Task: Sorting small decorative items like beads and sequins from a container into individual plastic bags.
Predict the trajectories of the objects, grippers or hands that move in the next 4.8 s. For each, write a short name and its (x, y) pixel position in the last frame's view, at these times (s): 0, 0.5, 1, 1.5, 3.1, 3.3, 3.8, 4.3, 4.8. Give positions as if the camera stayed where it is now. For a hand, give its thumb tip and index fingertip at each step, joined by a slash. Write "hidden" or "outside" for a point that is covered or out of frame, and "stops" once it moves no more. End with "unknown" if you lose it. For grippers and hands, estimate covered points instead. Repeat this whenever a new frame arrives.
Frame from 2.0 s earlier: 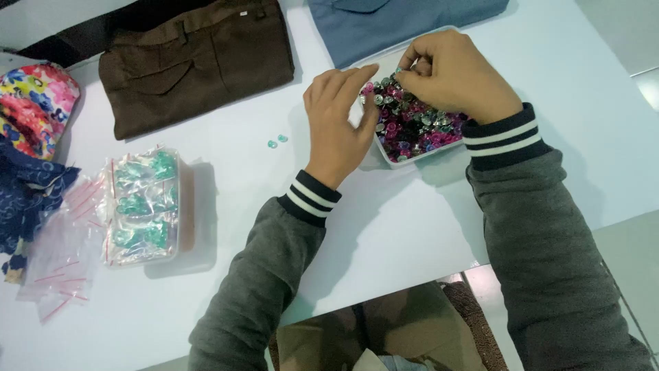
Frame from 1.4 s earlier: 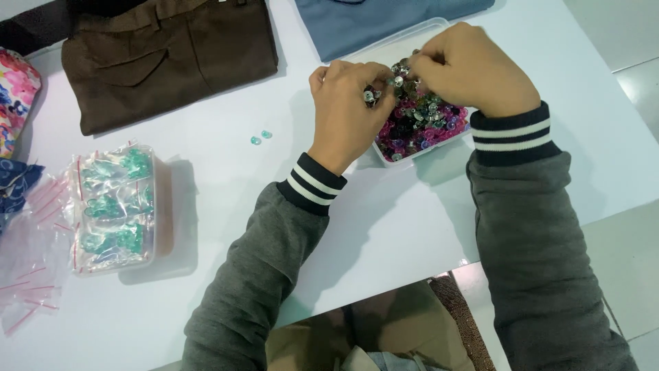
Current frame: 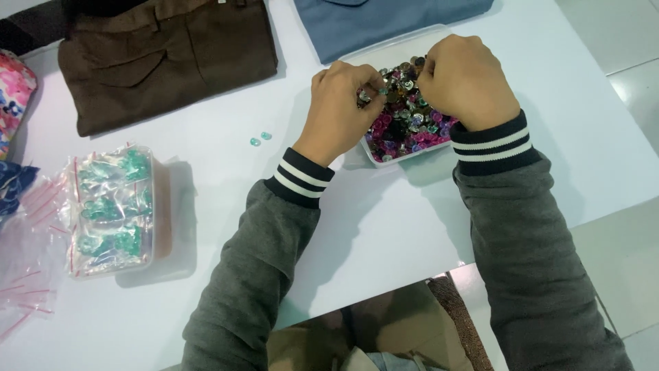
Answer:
left hand: (380, 96)/(382, 94) (382, 100)/(381, 97) (381, 99)/(383, 97) (380, 101)/(380, 100) (370, 99)/(378, 95) (369, 94)/(379, 93) (366, 95)/(380, 91) (374, 95)/(383, 87) (380, 91)/(389, 83)
right hand: (436, 68)/(454, 82) (427, 102)/(437, 104) (438, 87)/(436, 94) (429, 93)/(427, 105) unknown

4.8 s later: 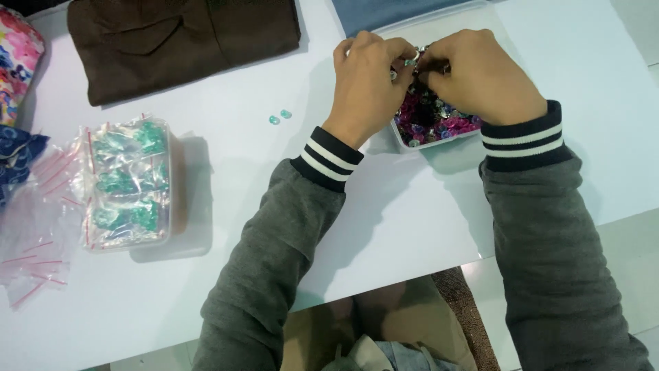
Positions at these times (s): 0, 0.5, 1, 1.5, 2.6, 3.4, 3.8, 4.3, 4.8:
translucent teal button: (409, 63) (351, 106) (280, 137) (276, 130) hidden hidden hidden hidden hidden
translucent teal button: hidden (410, 25) (287, 130) (279, 130) hidden hidden hidden hidden hidden
left hand: (405, 65)/(415, 56) (352, 109)/(348, 101) (281, 142)/(278, 136) (276, 139)/(271, 128) (273, 139)/(265, 115) (311, 144)/(270, 111) (386, 108)/(400, 77) (385, 101)/(393, 83) (381, 100)/(389, 86)
right hand: (433, 65)/(421, 69) (392, 24)/(404, 21) (291, 126)/(285, 122) (283, 131)/(276, 127) (287, 134)/(268, 102) (315, 113)/(286, 104) (414, 51)/(413, 50) (434, 38)/(474, 66) (450, 64)/(473, 77)

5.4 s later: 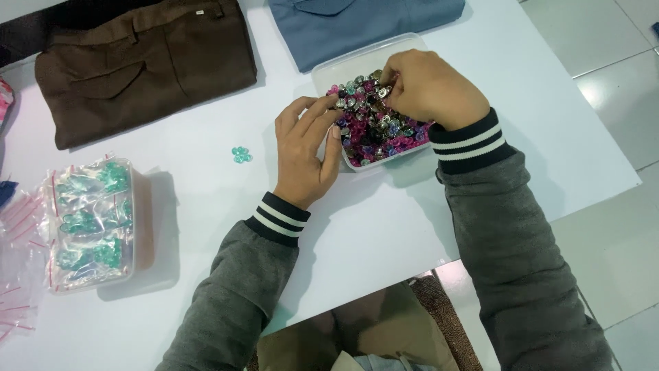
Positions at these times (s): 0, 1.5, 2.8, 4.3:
left hand: (335, 127)/(343, 114) (332, 96)/(341, 87) (339, 97)/(345, 102) (332, 97)/(341, 102)
right hand: (399, 92)/(385, 86) (387, 78)/(372, 79) (365, 101)/(356, 103) (386, 98)/(390, 97)

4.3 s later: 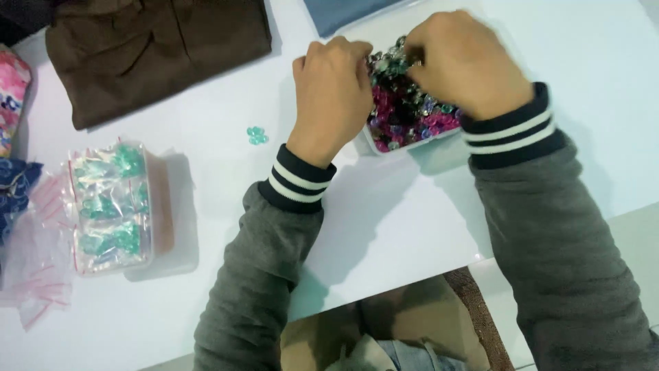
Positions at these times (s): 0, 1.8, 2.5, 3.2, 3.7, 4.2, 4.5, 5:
translucent teal button: hidden hidden (367, 51) (370, 57) (371, 56) (372, 55) (372, 51) (351, 49)
left hand: (352, 63)/(363, 70) (375, 50)/(373, 62) (355, 59)/(368, 50) (356, 66)/(374, 52) (356, 63)/(373, 46) (356, 62)/(374, 46) (356, 59)/(376, 44) (355, 57)/(350, 37)
right hand: (417, 63)/(421, 61) (390, 20)/(413, 48) (422, 30)/(441, 47) (421, 55)/(408, 58) (417, 56)/(409, 42) (422, 61)/(408, 62) (400, 46)/(392, 47) (377, 37)/(384, 28)

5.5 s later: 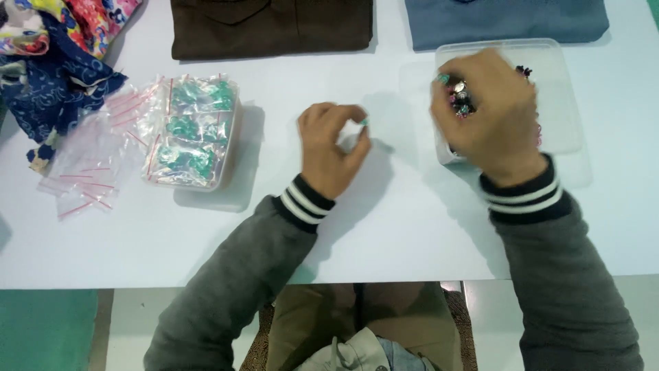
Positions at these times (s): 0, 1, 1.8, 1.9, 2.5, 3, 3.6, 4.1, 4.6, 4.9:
translucent teal button: (364, 123) (329, 124) hidden hidden hidden hidden hidden hidden hidden hidden
translucent teal button: (444, 78) (340, 122) hidden hidden hidden hidden hidden hidden hidden hidden
left hand: (363, 132)/(363, 122) (326, 132)/(326, 123) (311, 128)/(321, 136) (303, 129)/(317, 139) (317, 143)/(326, 158) (325, 146)/(342, 154) (330, 146)/(347, 155) (425, 114)/(450, 81) (435, 104)/(455, 84) (429, 107)/(448, 92)
right hand: (444, 78)/(441, 79) (344, 128)/(342, 121) (345, 133)/(354, 130) (348, 137)/(360, 150) (431, 106)/(461, 145) (474, 102)/(480, 99) (481, 79)/(482, 83) (456, 89)/(470, 78) (458, 96)/(462, 89) (482, 78)/(471, 76)

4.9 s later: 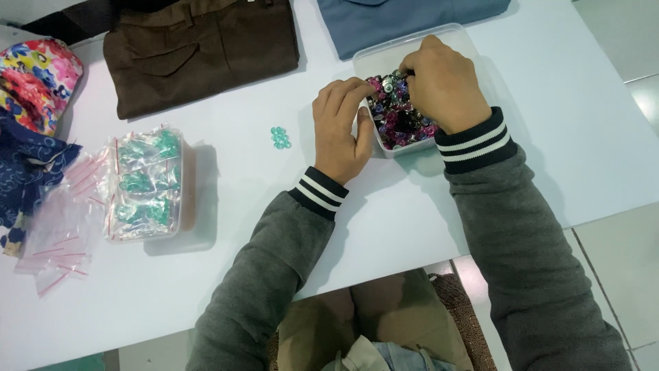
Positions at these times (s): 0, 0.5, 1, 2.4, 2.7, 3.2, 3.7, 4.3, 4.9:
left hand: (362, 112)/(375, 94) (361, 115)/(374, 98) (359, 113)/(375, 102) (389, 82)/(395, 73) (390, 82)/(395, 75) (384, 88)/(392, 79) (383, 88)/(392, 80) (383, 95)/(393, 82) (383, 96)/(394, 84)
right hand: (413, 72)/(405, 71) (394, 96)/(399, 90) (411, 84)/(411, 89) (432, 76)/(439, 95) (442, 45)/(420, 54) (434, 81)/(420, 90) (448, 68)/(452, 87) (426, 81)/(414, 85) (433, 70)/(417, 76)

